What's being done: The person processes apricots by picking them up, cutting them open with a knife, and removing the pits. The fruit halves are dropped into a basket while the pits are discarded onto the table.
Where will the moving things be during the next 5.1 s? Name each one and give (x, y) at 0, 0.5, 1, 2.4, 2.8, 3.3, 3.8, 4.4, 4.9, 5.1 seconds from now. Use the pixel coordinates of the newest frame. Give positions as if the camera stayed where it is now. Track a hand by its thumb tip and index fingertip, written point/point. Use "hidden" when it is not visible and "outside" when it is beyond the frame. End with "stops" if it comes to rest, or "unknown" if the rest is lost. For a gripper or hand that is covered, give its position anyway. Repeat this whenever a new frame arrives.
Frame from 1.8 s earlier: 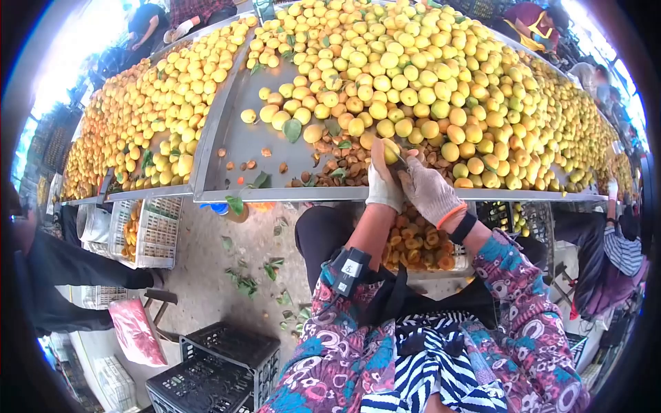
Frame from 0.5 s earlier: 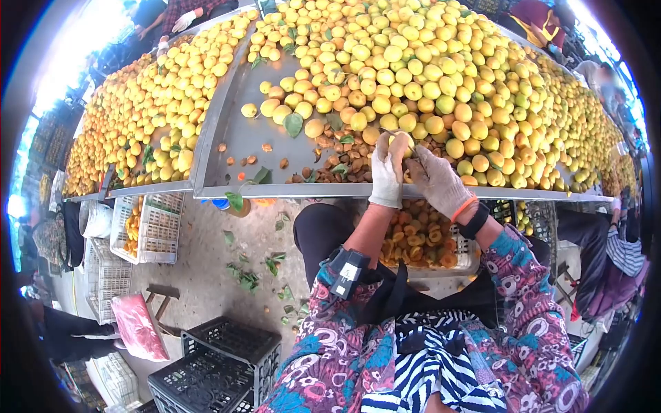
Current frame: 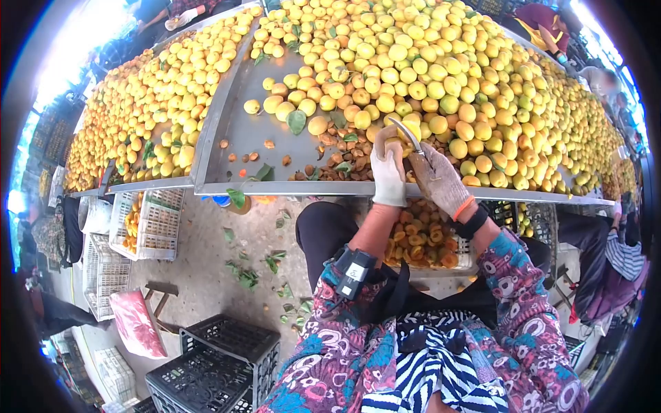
curved knife with red handle: (419, 151) (437, 125) (456, 140) (434, 147) (433, 145) (454, 132) (482, 115) (485, 94) (460, 105) (474, 90)
yellow apricot: (399, 145) (416, 147) (433, 150) (411, 148) (410, 155) (427, 154) (423, 154) (430, 151) (421, 149) (415, 146)
left hand: (394, 142)/(396, 130) (417, 148)/(412, 132) (421, 149)/(423, 143) (409, 141)/(412, 127) (389, 126)/(388, 113) (422, 151)/(424, 143) (424, 157)/(421, 137) (434, 151)/(436, 139) (424, 147)/(423, 134) (419, 143)/(421, 134)
right hand: (411, 161)/(409, 153) (418, 137)/(431, 127) (454, 129)/(447, 135) (419, 159)/(422, 152) (415, 150)/(411, 143) (441, 132)/(437, 128) (477, 99)/(466, 92) (460, 85)/(453, 77) (438, 99)/(436, 84) (464, 71)/(452, 82)

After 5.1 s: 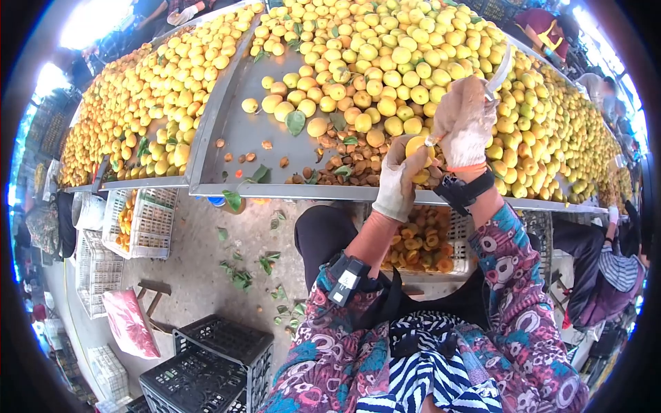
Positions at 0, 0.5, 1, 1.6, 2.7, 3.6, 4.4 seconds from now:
curved knife with red handle: (481, 99) (456, 101) (438, 98) (469, 93) (504, 170) (501, 165) (435, 168)
yellow apricot: (418, 154) (415, 155) (410, 155) (390, 143) (399, 161) hidden hidden
orange-yellow apricot: hidden hidden hidden hidden hidden (378, 131) (400, 143)
left hand: (423, 151)/(424, 141) (422, 156)/(420, 136) (405, 141)/(416, 139) (395, 137)/(392, 135) (408, 163)/(402, 155) (399, 144)/(386, 130) (415, 161)/(404, 131)
right hand: (473, 80)/(460, 91) (451, 79)/(446, 93) (431, 79)/(424, 93) (462, 74)/(455, 86) (496, 167)/(493, 169) (497, 164)/(489, 164) (431, 181)/(434, 176)

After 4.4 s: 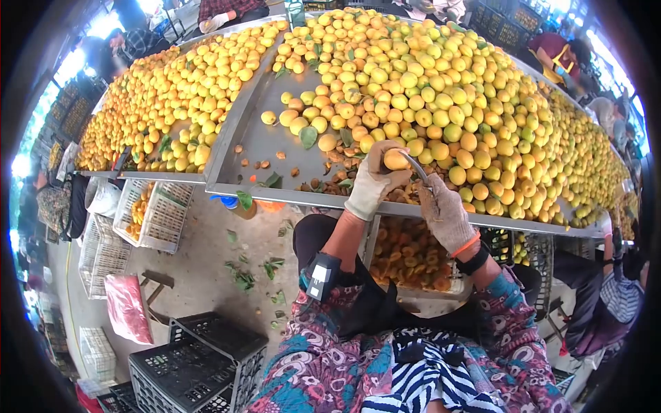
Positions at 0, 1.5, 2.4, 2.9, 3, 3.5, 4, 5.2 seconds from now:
curved knife with red handle: (427, 183) (413, 189) (401, 175) (402, 174) (406, 169) (425, 150) (445, 162) (470, 112)
orange-yellow apricot: (396, 159) (389, 181) (387, 165) (389, 167) (391, 169) (401, 168) (417, 163) (419, 155)
left hand: (408, 175)/(400, 148) (393, 194)/(396, 175) (386, 158)/(394, 152) (386, 161)/(395, 154) (389, 166)/(395, 156) (396, 169)/(404, 162) (415, 180)/(414, 152) (421, 159)/(416, 143)
right hand: (422, 195)/(426, 190) (419, 203)/(422, 193) (398, 186)/(401, 166) (395, 184)/(395, 172) (401, 176)/(397, 167) (404, 156)/(412, 151) (434, 158)/(431, 161) (453, 102)/(454, 93)

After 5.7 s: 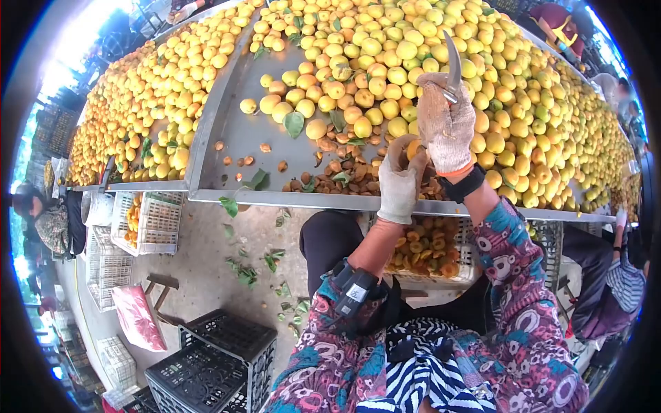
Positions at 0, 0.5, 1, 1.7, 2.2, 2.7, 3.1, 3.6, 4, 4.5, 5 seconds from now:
curved knife with red handle: (451, 93) (459, 101) (447, 90) (462, 66) (436, 60) (412, 75) (386, 107) (450, 81) (450, 79) (426, 80) (433, 104)
orange-yellow apricot: (414, 151) (407, 148) (401, 148) (402, 149) (402, 174) (409, 188) (408, 191) (404, 150) (396, 174) (396, 175) (399, 170)
left hand: (422, 152)/(415, 138) (410, 145)/(411, 135) (407, 145)/(408, 137) (408, 155)/(412, 135) (409, 169)/(411, 165) (417, 182)/(418, 182) (418, 184)/(423, 178) (410, 153)/(410, 145) (401, 156)/(404, 158) (394, 153)/(400, 156) (404, 156)/(406, 145)
right hand: (424, 94)/(424, 79) (454, 84)/(445, 90) (434, 74)/(431, 79) (456, 41)/(430, 43) (444, 52)/(422, 97) (387, 98)/(380, 98) (373, 111)/(363, 111) (433, 73)/(422, 73) (428, 75)/(417, 74) (404, 82)/(393, 78) (442, 81)/(428, 91)

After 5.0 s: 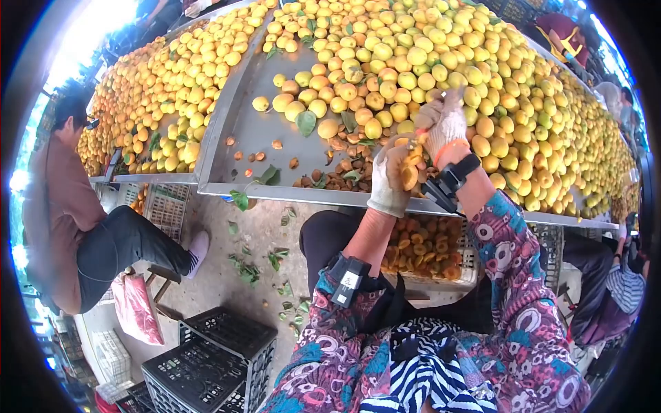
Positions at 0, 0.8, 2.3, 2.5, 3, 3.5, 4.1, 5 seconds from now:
curved knife with red handle: (442, 107) (512, 179) (424, 177) (428, 169) (412, 177) (417, 171) (422, 169) (404, 153)
left hand: (415, 155)/(417, 144) (476, 218)/(481, 204) (392, 163)/(393, 130) (391, 163)/(386, 136) (391, 165)/(380, 143) (393, 162)/(386, 142) (407, 163)/(401, 140) (384, 136)/(404, 135)
right hand: (451, 86)/(438, 95) (513, 159)/(505, 168) (421, 186)/(414, 186) (425, 171)/(415, 180) (407, 196)/(407, 181) (413, 191)/(412, 176) (420, 189)/(420, 176) (399, 165)/(403, 145)

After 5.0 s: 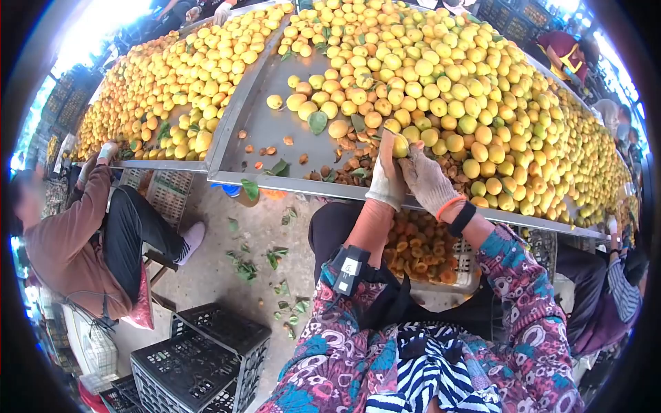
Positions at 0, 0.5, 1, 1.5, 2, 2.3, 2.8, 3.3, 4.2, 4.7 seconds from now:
curved knife with red handle: (410, 153) (409, 151) (422, 153) (428, 162) (446, 160) (466, 133) (469, 81) (441, 79) (430, 103) (433, 117)
yellow apricot: (399, 147) (397, 140) (403, 139) (419, 140) (423, 144) (416, 147) (397, 143) (396, 146) (393, 134) (391, 129)
left hand: (395, 133)/(411, 136) (397, 138)/(392, 133) (392, 141)/(401, 133) (402, 152)/(408, 139) (409, 150)/(424, 135) (400, 157)/(420, 136) (383, 137)/(400, 127) (396, 140)/(394, 128) (384, 140)/(388, 134) (392, 133)/(395, 135)
right hand: (405, 163)/(409, 146) (408, 166)/(410, 154) (419, 154)/(411, 158) (425, 155)/(419, 160) (434, 159)/(433, 157) (456, 133)/(453, 128) (453, 74)/(446, 77) (425, 78)/(427, 69) (422, 94)/(416, 99) (437, 101)/(431, 108)

